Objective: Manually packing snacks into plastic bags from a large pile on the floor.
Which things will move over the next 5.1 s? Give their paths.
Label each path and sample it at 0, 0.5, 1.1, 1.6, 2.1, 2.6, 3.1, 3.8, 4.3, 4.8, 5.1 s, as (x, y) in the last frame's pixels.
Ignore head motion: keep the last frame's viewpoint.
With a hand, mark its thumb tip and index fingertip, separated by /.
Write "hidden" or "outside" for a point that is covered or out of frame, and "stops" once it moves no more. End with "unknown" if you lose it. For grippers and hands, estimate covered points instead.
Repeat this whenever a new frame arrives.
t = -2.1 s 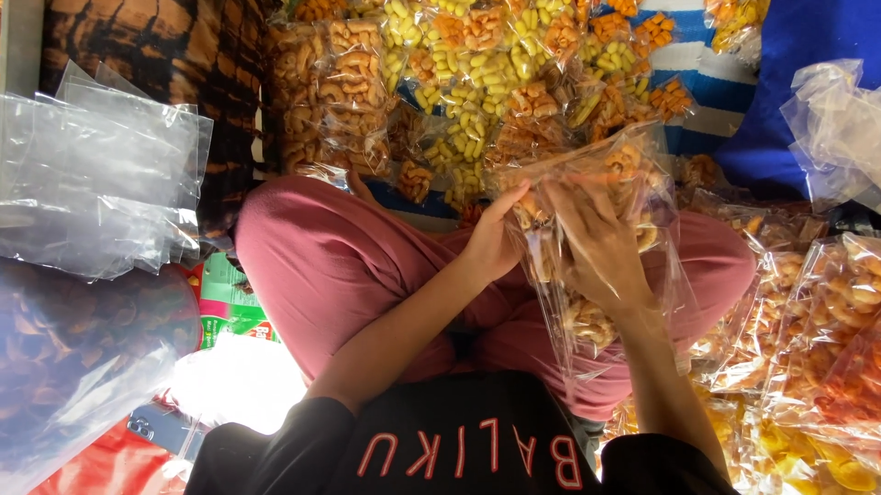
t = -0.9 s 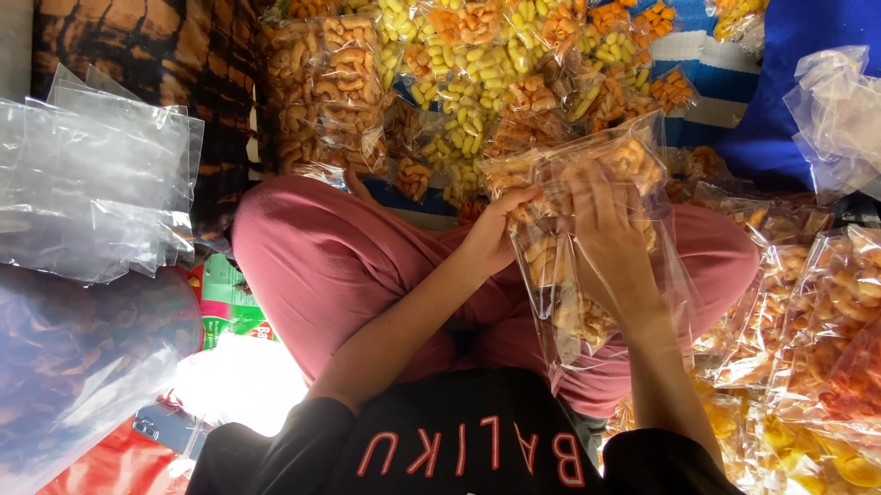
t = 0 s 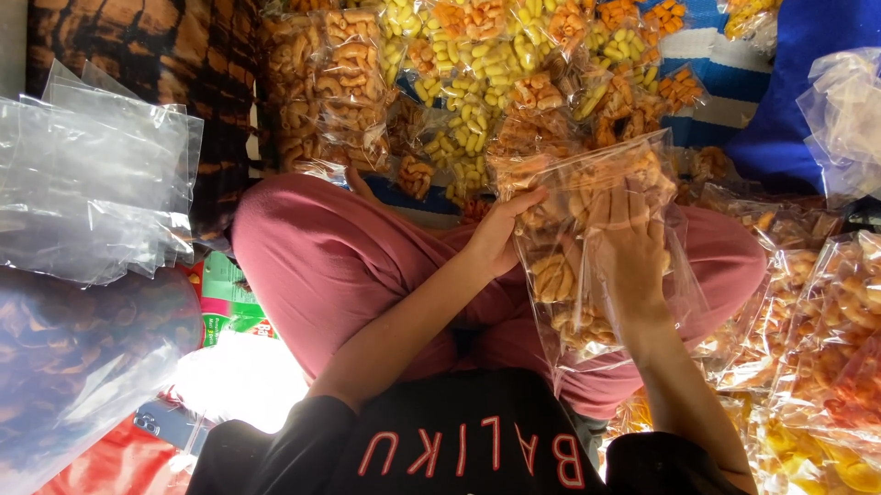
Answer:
large clear plastic bag of snack packets: (597, 247) (599, 245) (592, 243) (582, 238) (590, 242) (606, 260) (596, 259) (591, 253) stops
left hand: (545, 191)/(551, 192) (534, 187)/(543, 188) (553, 187)/(561, 203) (538, 182)/(535, 192) (485, 147)/(545, 158) (540, 198)/(571, 225) (550, 201)/(564, 193) (552, 212)/(545, 195) (549, 198)/(552, 193) (555, 216)/(567, 201) (549, 206)/(561, 182)
right hand: (599, 214)/(605, 185) (603, 224)/(592, 200) (591, 206)/(545, 187) (581, 222)/(580, 177) (605, 223)/(596, 188) (673, 293)/(651, 294) (619, 258)/(590, 235) (606, 240)/(596, 225) (606, 236)/(590, 207) (597, 244)/(572, 207) (607, 255)/(569, 217)

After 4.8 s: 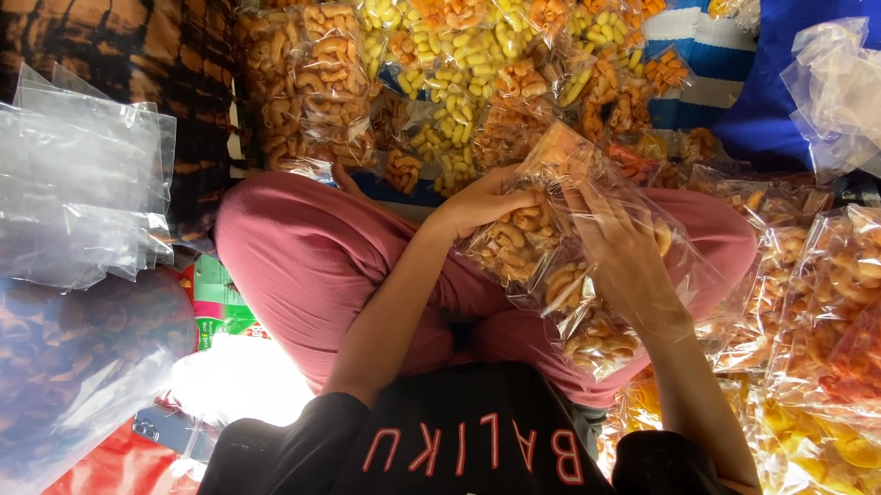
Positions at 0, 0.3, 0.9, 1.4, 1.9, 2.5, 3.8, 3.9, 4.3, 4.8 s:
large clear plastic bag of snack packets: (578, 241) (573, 238) (571, 243) (568, 241) (566, 237) (568, 239) (559, 251) stops
left hand: (541, 201)/(553, 185) (534, 190)/(546, 166) (533, 192)/(547, 169) (528, 164)/(541, 159) (537, 182)/(544, 172) (521, 170)/(519, 154) (521, 171)/(522, 157) (523, 166)/(518, 146) (519, 164)/(528, 165) (527, 154)/(529, 132)
right hand: (583, 226)/(557, 190) (595, 238)/(555, 200) (576, 235)/(555, 216) (577, 242)/(564, 215) (567, 273)/(587, 223) (581, 232)/(588, 206) (548, 261)/(565, 216) (551, 254)/(567, 216) (590, 238)/(563, 217) (596, 224)/(568, 203)

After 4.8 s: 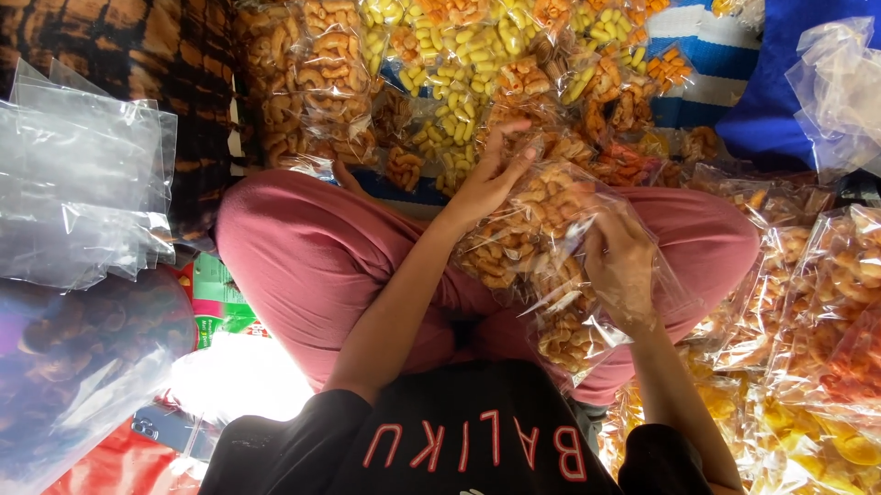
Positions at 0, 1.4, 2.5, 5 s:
large clear plastic bag of snack packets: (564, 247) (562, 245) (593, 236) (621, 218)
left hand: (530, 153)/(532, 131) (544, 166)/(511, 149) (554, 217)/(552, 160) (567, 263)/(586, 201)
right hand: (599, 224)/(571, 204) (564, 237)/(554, 218) (606, 250)/(572, 212) (607, 279)/(603, 255)

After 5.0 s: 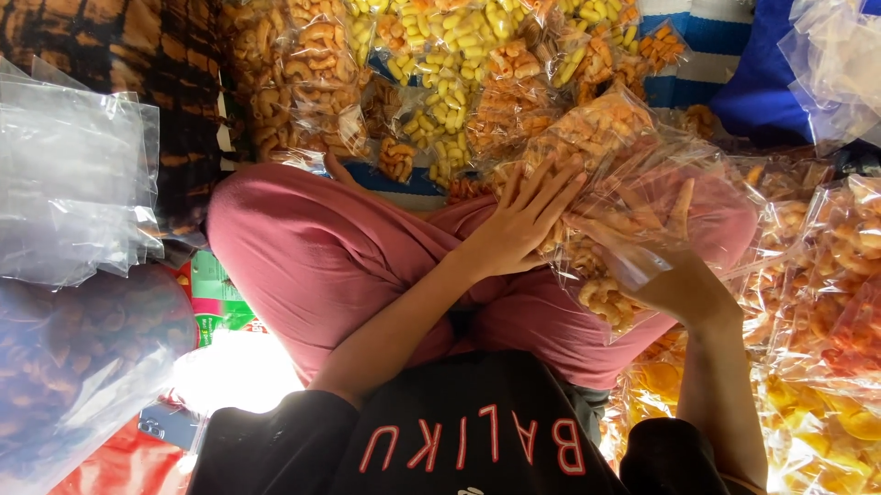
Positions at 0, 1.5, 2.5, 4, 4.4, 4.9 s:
large clear plastic bag of snack packets: (617, 199) (613, 193) (612, 195) (612, 197) (610, 199) (592, 218)
left hand: (564, 248)/(581, 183) (569, 251)/(591, 195) (573, 240)/(591, 191) (593, 255)/(615, 219) (594, 258)/(630, 246) (593, 338)/(641, 317)
right hand: (603, 261)/(599, 237) (613, 231)/(612, 188) (659, 260)/(654, 242) (643, 206)/(673, 179) (659, 217)/(646, 187) (666, 279)/(657, 233)

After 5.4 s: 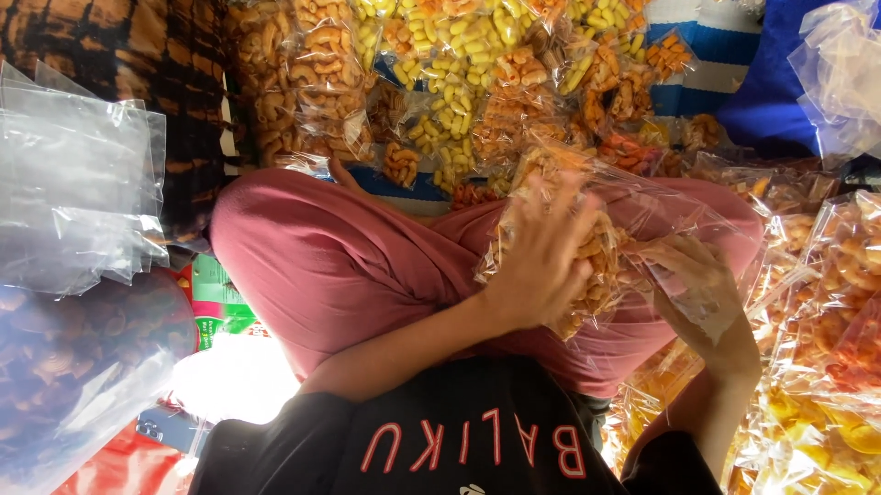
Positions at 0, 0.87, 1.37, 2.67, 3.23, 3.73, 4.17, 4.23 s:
small packet of orange curly snacks: (626, 91) (626, 91) (626, 91) (619, 75) (699, 51) (828, 251) (754, 317) (752, 308)
left hand: (595, 264)/(604, 208) (596, 260)/(604, 209) (598, 262)/(605, 209) (611, 281)/(604, 207) (598, 264)/(592, 200) (595, 257)/(598, 203) stops
right hand: (633, 289)/(631, 249) (657, 293)/(680, 269) (853, 155)/(848, 127) (621, 81)/(624, 56) (704, 41)/(709, 25) (817, 270)/(807, 240) (749, 298)/(729, 246) (749, 289)/(735, 234)

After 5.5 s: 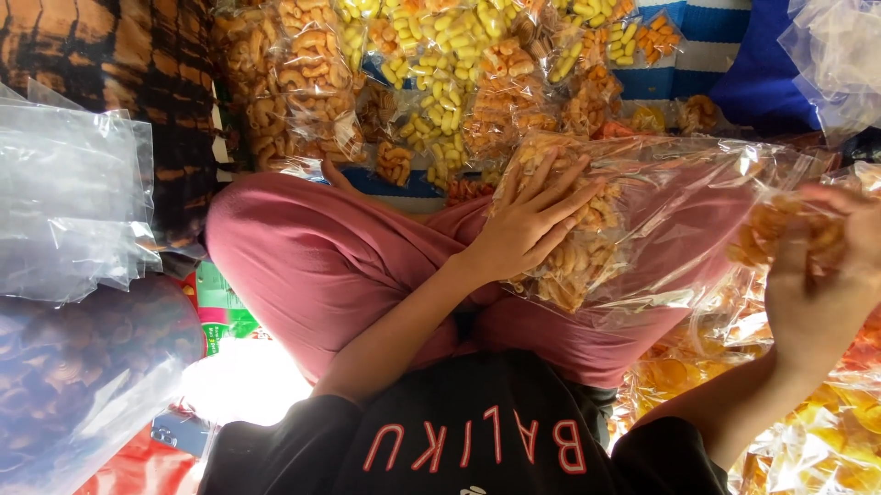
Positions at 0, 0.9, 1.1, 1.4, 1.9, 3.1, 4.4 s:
large clear plastic bag of snack packets: (626, 227) (612, 221) (614, 221) (613, 220) (603, 220) (606, 245) (607, 247)
small packet of orange curly snacks: (785, 237) (774, 251) (742, 260) (690, 239) (656, 187) (623, 208) (599, 201)
left hand: (576, 221)/(596, 182) (642, 307)/(665, 249) (641, 309)/(661, 250) (633, 313)/(648, 252) (626, 313)/(636, 246) (607, 317)/(616, 250) (599, 253)/(597, 188)
right hand: (802, 218)/(808, 192) (728, 243)/(729, 210) (702, 258)/(711, 209) (679, 272)/(682, 219) (675, 215)/(694, 208) (654, 263)/(665, 203) (627, 274)/(618, 209)

